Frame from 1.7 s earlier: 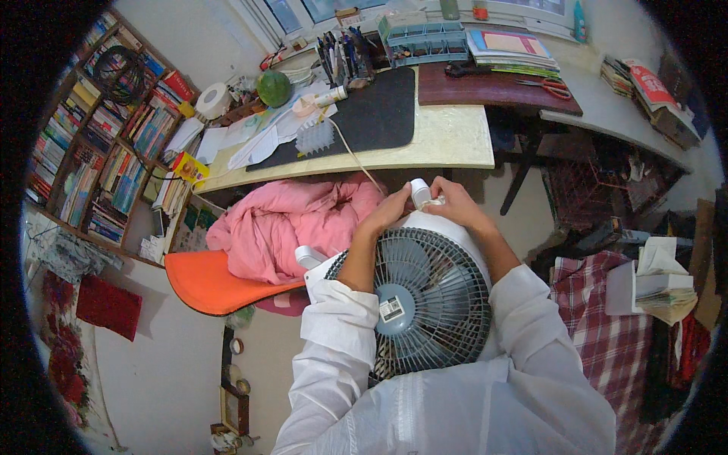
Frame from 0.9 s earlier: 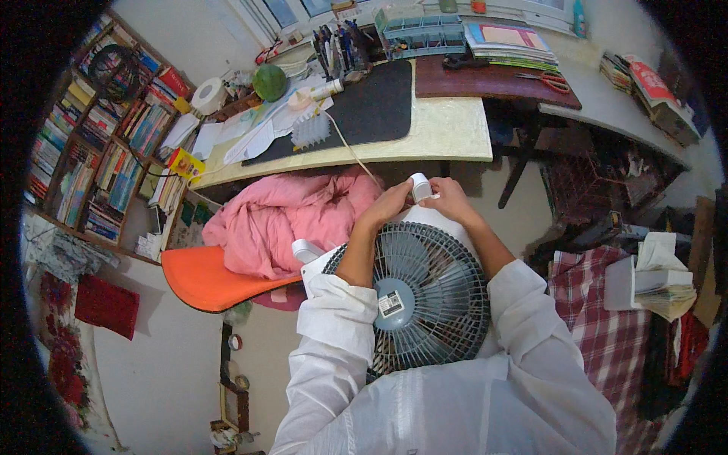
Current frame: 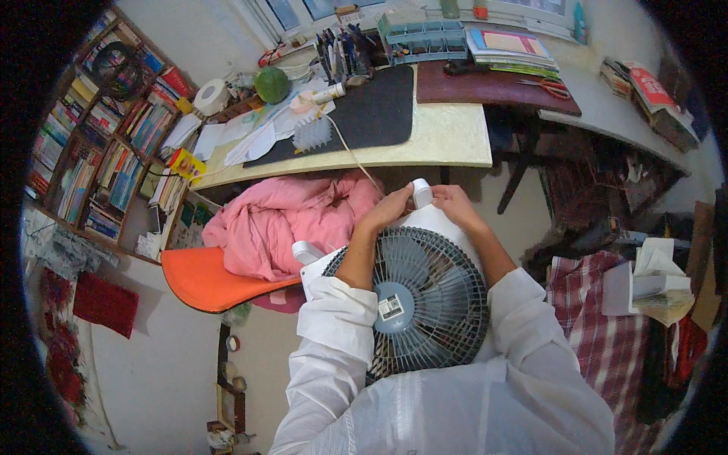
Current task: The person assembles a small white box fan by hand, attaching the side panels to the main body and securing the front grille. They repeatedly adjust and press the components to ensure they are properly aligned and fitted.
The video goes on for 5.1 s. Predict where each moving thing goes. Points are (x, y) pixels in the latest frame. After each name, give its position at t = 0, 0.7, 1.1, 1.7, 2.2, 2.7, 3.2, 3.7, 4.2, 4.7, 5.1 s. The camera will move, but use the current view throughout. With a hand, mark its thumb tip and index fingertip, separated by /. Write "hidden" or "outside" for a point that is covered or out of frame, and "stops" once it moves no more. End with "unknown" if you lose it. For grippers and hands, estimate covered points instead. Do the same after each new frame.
small crumpled white wipe: (438, 201) (446, 185) (440, 202) (430, 209) (433, 206) (431, 205) (432, 207) (433, 208) (443, 211) stops
right hand: (432, 202)/(426, 192) (432, 186)/(434, 180) (437, 185)/(439, 182) (424, 192)/(426, 187) (430, 190)/(432, 186) (422, 197)/(424, 194) (424, 211)/(425, 206) (432, 200)/(433, 195) (443, 193)/(443, 188) (439, 191)/(438, 186) (437, 190)/(437, 185)

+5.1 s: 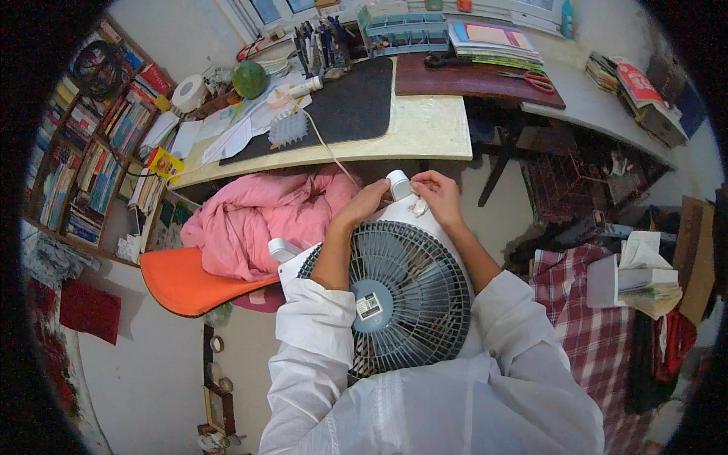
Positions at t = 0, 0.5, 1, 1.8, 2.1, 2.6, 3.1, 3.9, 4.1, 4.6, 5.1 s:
small crumpled white wipe: (419, 206) (416, 209) (417, 209) (419, 201) (420, 193) (424, 190) (420, 184) (414, 188) (419, 188) (429, 187) (438, 187)
right hand: (411, 184)/(411, 179) (409, 185)/(409, 180) (411, 184)/(409, 180) (408, 187)/(411, 180) (408, 184)/(410, 177) (409, 185)/(411, 179) (408, 181)/(409, 177) (406, 186)/(409, 184) (407, 186)/(409, 184) (402, 185)/(403, 184) (423, 187)/(426, 186)

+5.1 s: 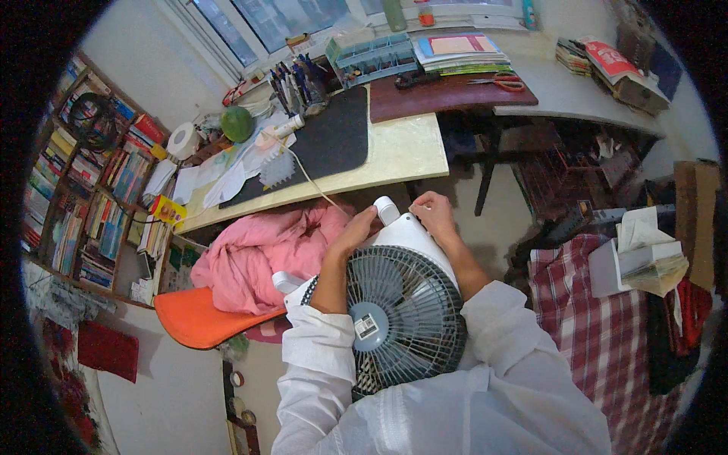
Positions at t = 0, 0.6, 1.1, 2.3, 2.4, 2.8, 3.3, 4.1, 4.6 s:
small crumpled white wipe: (423, 206) (418, 212) (418, 211) (412, 212) (412, 212) (410, 214) (412, 208) (421, 218) hidden
right hand: (408, 208)/(412, 206) (402, 213)/(401, 209) (403, 212)/(400, 209) (400, 214)/(403, 210) (399, 214)/(401, 211) stops

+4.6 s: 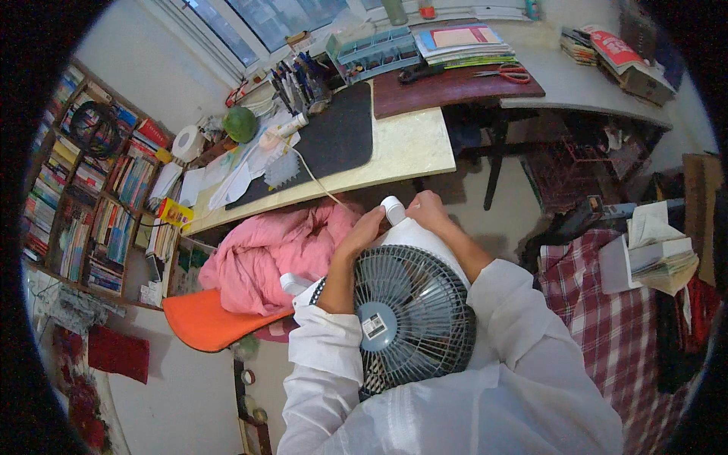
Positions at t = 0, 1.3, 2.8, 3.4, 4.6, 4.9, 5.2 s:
small crumpled white wipe: hidden (413, 223) (431, 207) (439, 207) (411, 219) (418, 217) (422, 216)
right hand: (406, 212)/(412, 209) (405, 227)/(408, 219) (418, 208)/(416, 204) (422, 209)/(424, 204) (404, 225)/(413, 200) (415, 216)/(420, 207) (412, 219)/(417, 212)

